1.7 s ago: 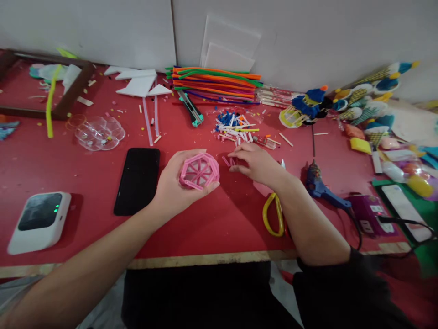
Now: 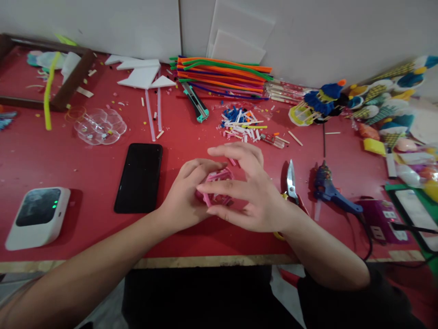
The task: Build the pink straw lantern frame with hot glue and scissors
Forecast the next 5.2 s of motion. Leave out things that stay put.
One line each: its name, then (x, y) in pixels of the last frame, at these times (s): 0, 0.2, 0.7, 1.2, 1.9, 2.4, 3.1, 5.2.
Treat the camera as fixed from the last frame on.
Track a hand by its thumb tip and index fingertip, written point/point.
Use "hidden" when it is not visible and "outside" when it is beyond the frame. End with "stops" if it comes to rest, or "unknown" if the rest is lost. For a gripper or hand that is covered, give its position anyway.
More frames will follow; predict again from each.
pink straw lantern frame: (215, 186) (216, 187) (216, 187) (217, 184) (217, 183) (216, 182) (210, 181) (196, 167)
short pink straw piece: (207, 198) (207, 197) (207, 197) (205, 195) (204, 193) (203, 191) (195, 188) hidden
left hand: (229, 203)/(228, 172) (227, 200)/(226, 172) (226, 200)/(228, 173) (223, 200)/(222, 176) (222, 198)/(221, 175) (222, 197)/(220, 174) (224, 197)/(218, 164) (218, 184)/(200, 155)
right hand: (209, 204)/(199, 193) (210, 202)/(203, 194) (210, 200)/(202, 195) (214, 203)/(207, 201) (212, 199)/(205, 200) (208, 195)/(206, 196) (232, 192)/(222, 174) unknown

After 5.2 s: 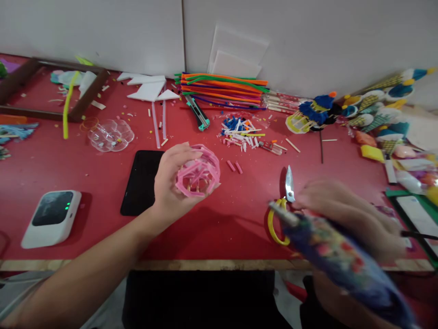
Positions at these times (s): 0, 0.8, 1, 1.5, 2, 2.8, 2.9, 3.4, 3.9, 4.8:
left hand: (218, 188)/(202, 161) (211, 180)/(206, 163) stops

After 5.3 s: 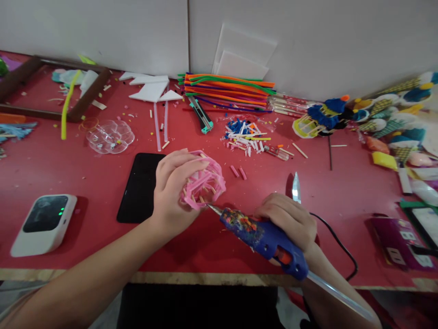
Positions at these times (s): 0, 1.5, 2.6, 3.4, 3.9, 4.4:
pink straw lantern frame: (203, 180) (200, 179) (193, 172) (200, 178) stops
blue hot glue gun: (264, 237) (270, 229) (316, 191) (352, 215) stops
left hand: (215, 191)/(210, 168) (214, 189)/(205, 167) (211, 182)/(194, 158) (219, 189)/(201, 164) (218, 191)/(204, 166) (218, 190)/(205, 165)
right hand: (262, 231)/(253, 222) (266, 224)/(262, 221) (300, 200)/(306, 177) (248, 180)/(243, 170) (235, 173)/(227, 166) (232, 165)/(232, 167)

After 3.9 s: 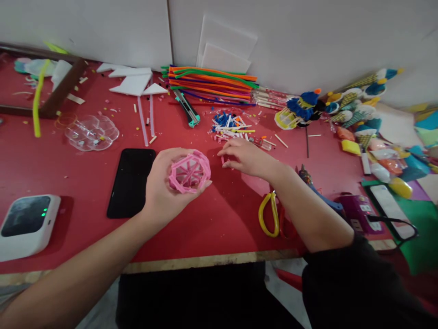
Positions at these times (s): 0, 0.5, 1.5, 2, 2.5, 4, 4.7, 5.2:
pink straw lantern frame: (190, 171) (190, 171) (205, 190) (204, 191) (205, 191) (205, 189) (205, 192) (199, 183)
short pink straw piece: (222, 160) (218, 159) (203, 196) (201, 193) (201, 196) (201, 203) (197, 199) hidden
left hand: (206, 182)/(192, 158) (206, 181)/(192, 157) (223, 211)/(214, 190) (221, 209)/(215, 185) (221, 210)/(214, 186) (219, 211)/(211, 185) (221, 209)/(213, 181) (218, 201)/(210, 166)
right hand: (222, 166)/(215, 159) (219, 158)/(219, 160) (210, 196)/(211, 203) (210, 192)/(209, 197) (209, 195)/(210, 200) (212, 204)/(212, 206) (199, 195)/(202, 192) (228, 182)/(227, 168)

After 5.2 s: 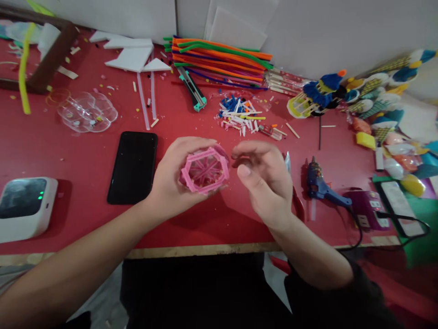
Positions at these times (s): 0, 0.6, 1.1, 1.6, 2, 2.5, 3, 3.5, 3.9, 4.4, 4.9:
pink straw lantern frame: (205, 170) (210, 174) (210, 174) (210, 175) (209, 173) (201, 161) (211, 154) (210, 158) (213, 165) stops
left hand: (225, 190)/(218, 151) (227, 199)/(223, 159) (228, 202)/(221, 161) (229, 201)/(223, 161) (228, 196)/(222, 160) (225, 182)/(204, 146) (222, 184)/(208, 136) (220, 168)/(209, 140) (226, 178)/(219, 148) (223, 189)/(220, 142) (221, 189)/(222, 143)
right hand: (238, 169)/(238, 153) (231, 185)/(231, 165) (227, 185)/(222, 167) (225, 187)/(223, 168) (226, 187)/(224, 166) (263, 154)/(253, 178) (229, 171)/(236, 152) (232, 162)/(229, 153) (230, 169)/(231, 168) (230, 176)/(229, 174) (234, 181)/(232, 171)

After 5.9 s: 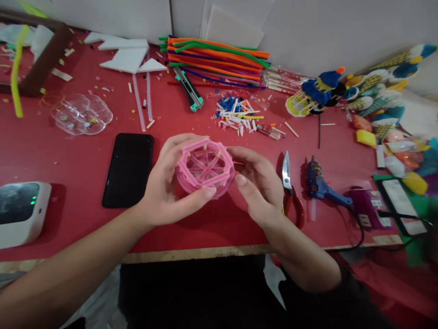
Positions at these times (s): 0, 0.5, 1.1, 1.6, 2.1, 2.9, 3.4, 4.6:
pink straw lantern frame: (205, 167) (201, 167) (200, 173) (201, 173) (201, 173) (200, 173) (197, 169) (199, 172)
left hand: (215, 193)/(215, 147) (220, 204)/(212, 145) (220, 189)/(213, 157) (215, 184)/(210, 156) (214, 182)/(213, 156) (218, 185)/(212, 155) (220, 183)/(208, 152) (223, 189)/(212, 156)
right hand: (237, 180)/(233, 154) (221, 189)/(228, 162) (217, 203)/(209, 199) (207, 205)/(200, 196) (212, 205)/(200, 198) (215, 201)/(212, 201) (221, 183)/(217, 184) (228, 180)/(224, 175)

